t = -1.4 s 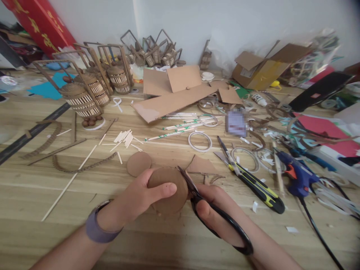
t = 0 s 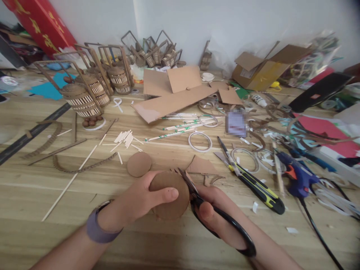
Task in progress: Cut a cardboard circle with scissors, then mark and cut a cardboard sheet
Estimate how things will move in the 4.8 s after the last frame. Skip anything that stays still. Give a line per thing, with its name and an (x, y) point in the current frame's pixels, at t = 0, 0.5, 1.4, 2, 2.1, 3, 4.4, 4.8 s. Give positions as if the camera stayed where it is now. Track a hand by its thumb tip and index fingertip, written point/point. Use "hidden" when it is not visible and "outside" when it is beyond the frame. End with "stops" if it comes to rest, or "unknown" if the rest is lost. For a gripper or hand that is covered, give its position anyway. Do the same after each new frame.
black-handled scissors: (204, 205) (203, 205) (203, 205) (202, 206) (201, 207) (201, 208) (205, 197) (201, 200)
cardboard circle: (169, 195) (168, 195) (167, 196) (169, 197) (168, 198) (168, 199) (163, 177) (145, 164)
left hand: (180, 189)/(172, 177) (179, 189)/(171, 176) (177, 192)/(171, 177) (178, 196)/(172, 182) (179, 196)/(172, 182) (180, 195)/(174, 182) (169, 157)/(165, 176) (155, 153)/(147, 174)
right hand: (204, 210)/(177, 212) (200, 207)/(175, 212) (200, 211)/(185, 221) (210, 218)/(195, 217) (213, 220)/(196, 218) (204, 219)/(191, 220) (182, 194)/(182, 172) (181, 195)/(183, 172)

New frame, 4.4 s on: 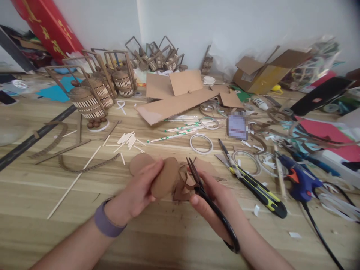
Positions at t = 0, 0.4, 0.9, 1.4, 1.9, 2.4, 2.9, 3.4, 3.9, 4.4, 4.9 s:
black-handled scissors: (206, 198) (202, 202) (205, 196) (226, 188) (223, 181) (215, 151) (194, 143) (198, 142) stops
cardboard circle: (165, 178) (147, 164) (187, 159) (193, 160) (170, 146) (137, 157) stops
bunch of cardboard scraps: (186, 184) (186, 184) (186, 184) (186, 184) (186, 184) (186, 184) (186, 184) (209, 197) (213, 203) (209, 199) (213, 208)
left hand: (171, 158)/(167, 177) (158, 154)/(150, 175) (180, 172)/(171, 192) (196, 168)/(189, 161) (175, 153)/(171, 143) (197, 213)/(196, 167) (204, 230)/(202, 183) (211, 227)/(206, 176) (215, 225)/(212, 187) (202, 222)/(196, 179) (211, 212)/(205, 181)
right hand: (184, 194)/(183, 173) (182, 196)/(184, 174) (188, 186)/(186, 171) (207, 183)/(215, 166) (205, 168)/(210, 159) (205, 152)/(210, 138) (192, 142)/(193, 135) (217, 191)/(207, 185) (219, 198)/(208, 176) (235, 199)/(224, 191) (218, 200)/(214, 209)

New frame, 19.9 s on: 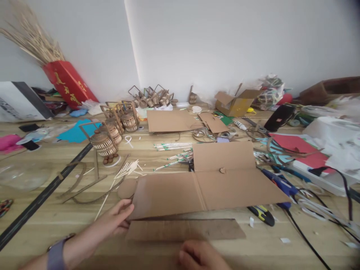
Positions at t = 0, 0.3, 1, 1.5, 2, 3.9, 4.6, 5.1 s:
large cardboard sheet with flap: (205, 186) (204, 186) (208, 185) (208, 185) (206, 176) (199, 153) (194, 124) (184, 121)
long cardboard strip: (186, 229) (180, 235) (196, 233) (196, 233) (206, 205) hidden (188, 131) (177, 125)
left hand: (138, 204)/(133, 203) (130, 220)/(133, 205) (151, 251)/(153, 225) (153, 248)/(153, 221) (164, 192)/(161, 175) (146, 159)/(146, 154) (86, 189)/(87, 194) (88, 204)/(93, 200)

